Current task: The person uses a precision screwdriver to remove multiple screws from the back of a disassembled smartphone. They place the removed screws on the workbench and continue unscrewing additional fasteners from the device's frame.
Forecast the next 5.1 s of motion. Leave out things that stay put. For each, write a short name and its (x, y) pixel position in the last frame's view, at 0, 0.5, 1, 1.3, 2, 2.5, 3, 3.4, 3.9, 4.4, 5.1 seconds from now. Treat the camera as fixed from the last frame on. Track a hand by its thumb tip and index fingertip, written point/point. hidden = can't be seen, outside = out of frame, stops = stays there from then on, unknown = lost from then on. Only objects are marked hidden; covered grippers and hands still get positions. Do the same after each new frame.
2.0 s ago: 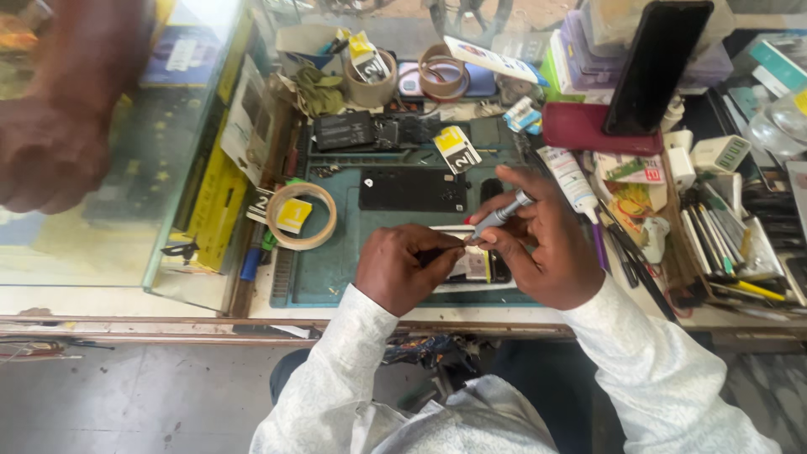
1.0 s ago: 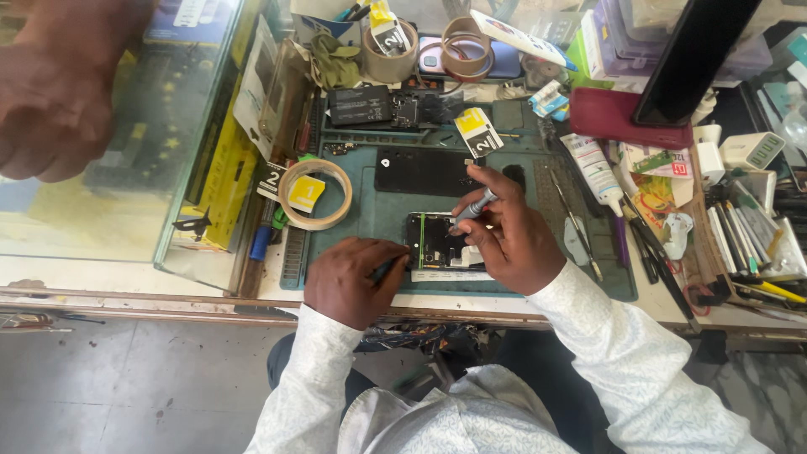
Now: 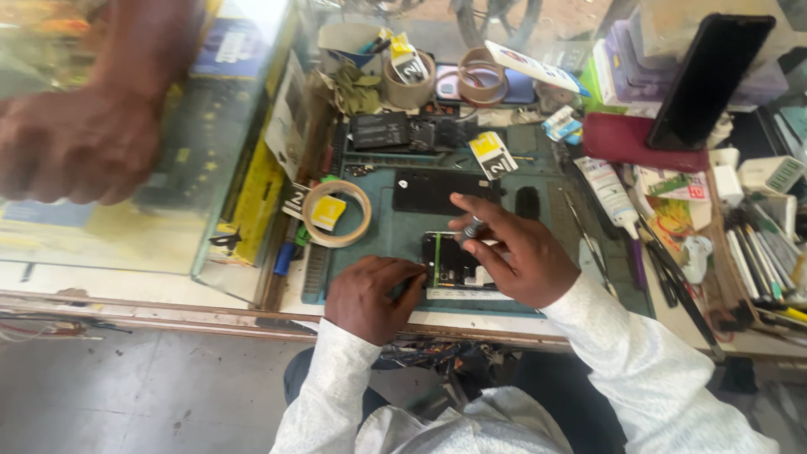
silver precision screwdriver: (473, 228) (479, 222) (479, 226) (477, 226) (467, 234) (473, 229) (472, 232) (464, 233) (487, 224) (454, 245) (449, 245)
right hand: (473, 247)/(459, 196) (474, 242)/(477, 184) (473, 240)/(479, 183) (473, 243)/(478, 185) (454, 251)/(449, 202) (457, 247)/(457, 202) (458, 254)/(457, 203) (463, 248)/(450, 204) (476, 239)/(505, 180) (442, 264)/(460, 207) (442, 263)/(457, 209)

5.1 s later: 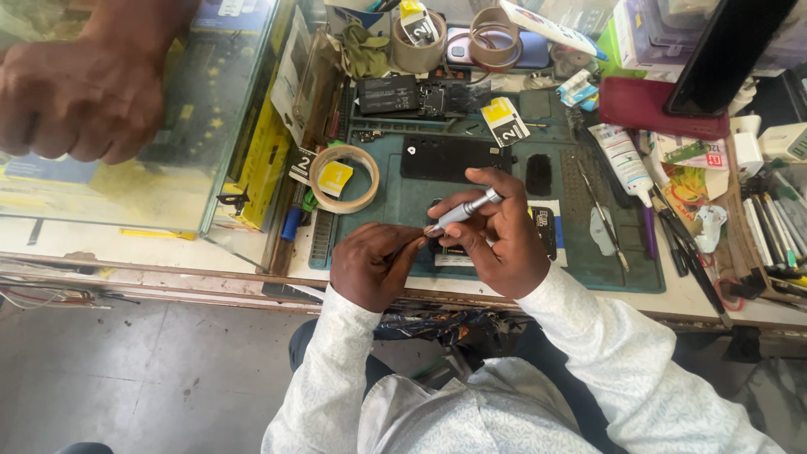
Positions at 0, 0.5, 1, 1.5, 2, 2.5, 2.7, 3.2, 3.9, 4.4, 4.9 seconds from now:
silver precision screwdriver: (462, 212) (464, 209) (462, 211) (461, 208) (461, 209) (514, 206) (511, 217) (509, 215) (502, 216) (479, 215) (484, 210)
left hand: (421, 242)/(421, 235) (422, 243)/(420, 237) (419, 242)/(417, 235) (418, 242)/(414, 235) (424, 242)/(418, 234) (446, 269)/(421, 201) (448, 273)/(420, 200) (447, 266)/(418, 216) stops
right hand: (453, 230)/(471, 174) (455, 228)/(474, 173) (452, 229)/(473, 174) (452, 226)/(472, 170) (452, 224)/(476, 169) (499, 222)/(530, 165) (500, 237)/(521, 181) (498, 235)/(519, 183) (492, 236)/(504, 184) (467, 236)/(465, 179) (474, 228)/(472, 176)

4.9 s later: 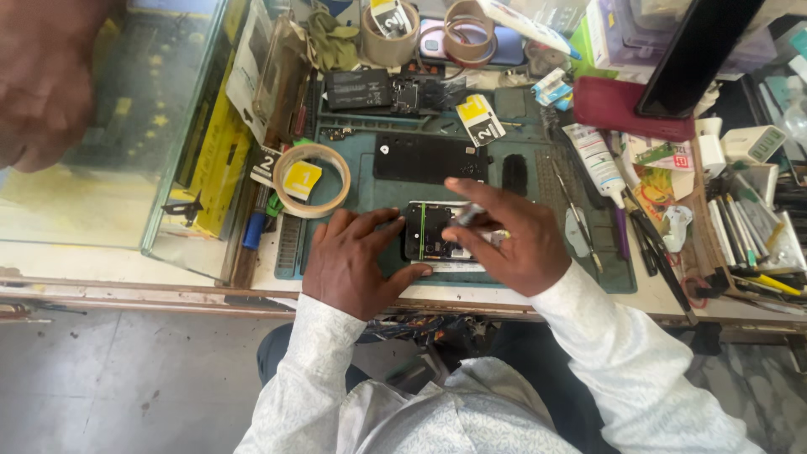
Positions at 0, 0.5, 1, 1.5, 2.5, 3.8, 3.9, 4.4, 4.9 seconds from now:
silver precision screwdriver: (464, 217) (462, 221) (462, 224) (535, 172) (519, 138) (537, 179) (538, 181) stops
left hand: (427, 274)/(397, 221) (427, 273)/(397, 221) (424, 271)/(400, 219) (425, 270)/(399, 217) (425, 272)/(397, 218) (481, 235)/(485, 222) stops
right hand: (453, 235)/(452, 182) (457, 239)/(454, 181) (451, 241)/(441, 190) (511, 181)/(545, 126) (508, 146)/(531, 95) (531, 183)/(556, 127) (533, 183)/(560, 125) (532, 186)/(557, 126) (536, 192)/(564, 131)

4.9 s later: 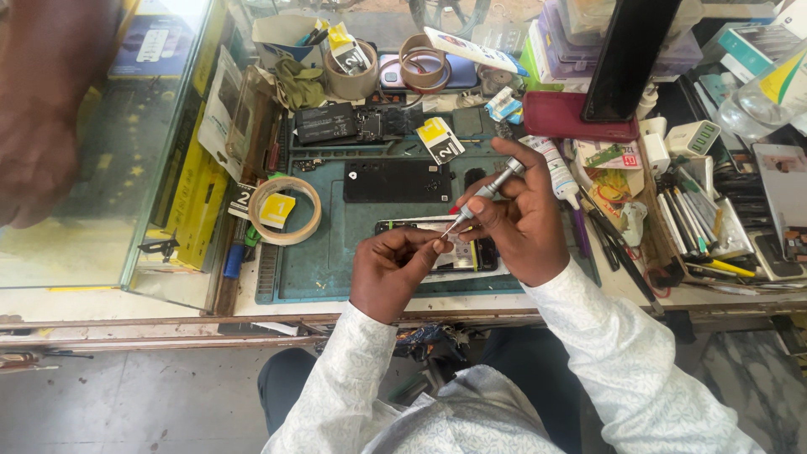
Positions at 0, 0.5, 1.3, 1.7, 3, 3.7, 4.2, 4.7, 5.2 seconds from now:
silver precision screwdriver: (483, 195) (496, 201) (547, 211) (524, 211) (508, 211) (513, 206) (511, 208) (512, 211) (533, 207)
left hand: (437, 246)/(444, 240) (443, 243)/(449, 238) (429, 261)/(431, 254) (404, 261)/(407, 252) stops
right hand: (476, 202)/(497, 143) (484, 213)/(520, 149) (534, 221)/(573, 166) (510, 223)/(540, 175) (501, 228)/(500, 179) (504, 218)/(508, 173) (504, 221)/(511, 171) (500, 224)/(514, 174) (511, 218)/(547, 170)

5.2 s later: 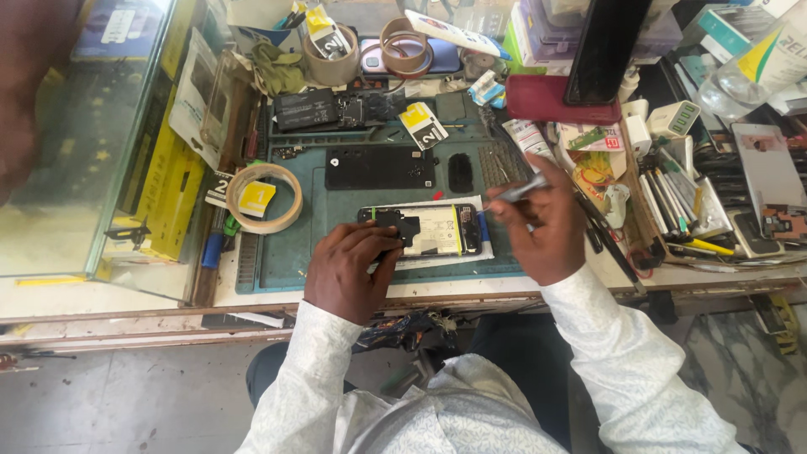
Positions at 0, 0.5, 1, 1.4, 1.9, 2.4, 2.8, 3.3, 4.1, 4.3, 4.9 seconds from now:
silver precision screwdriver: (517, 192) (511, 241) (504, 240) (500, 248) (531, 216) (513, 215) (518, 205) stops
left hand: (394, 251)/(391, 243) (430, 255)/(451, 275) (433, 257)/(453, 276) (441, 257)/(457, 276) (408, 256)/(378, 213) (420, 261)/(372, 200) (420, 261)/(373, 203) stops
right hand: (496, 203)/(530, 153) (495, 257)/(541, 193) (489, 256)/(531, 198) (486, 266)/(521, 209) (515, 227)/(560, 178) (498, 228)/(530, 179) (503, 214)/(542, 163) (500, 199)/(530, 159) stops

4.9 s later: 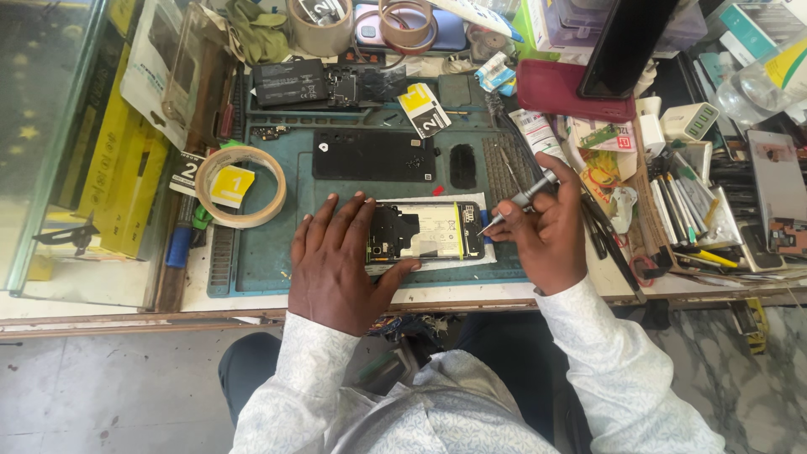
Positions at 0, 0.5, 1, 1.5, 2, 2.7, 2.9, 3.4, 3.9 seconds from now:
silver precision screwdriver: (517, 203) (500, 218) (500, 214) (509, 212) (514, 206) (501, 198) (495, 146) (459, 122) (475, 161)
right hand: (503, 204)/(539, 158) (494, 230)/(503, 178) (492, 223)/(498, 175) (487, 220)/(511, 169) (500, 221)/(516, 168) (487, 219)/(503, 158) (474, 162)/(504, 108) (447, 135)/(467, 97) (458, 173)/(490, 125)

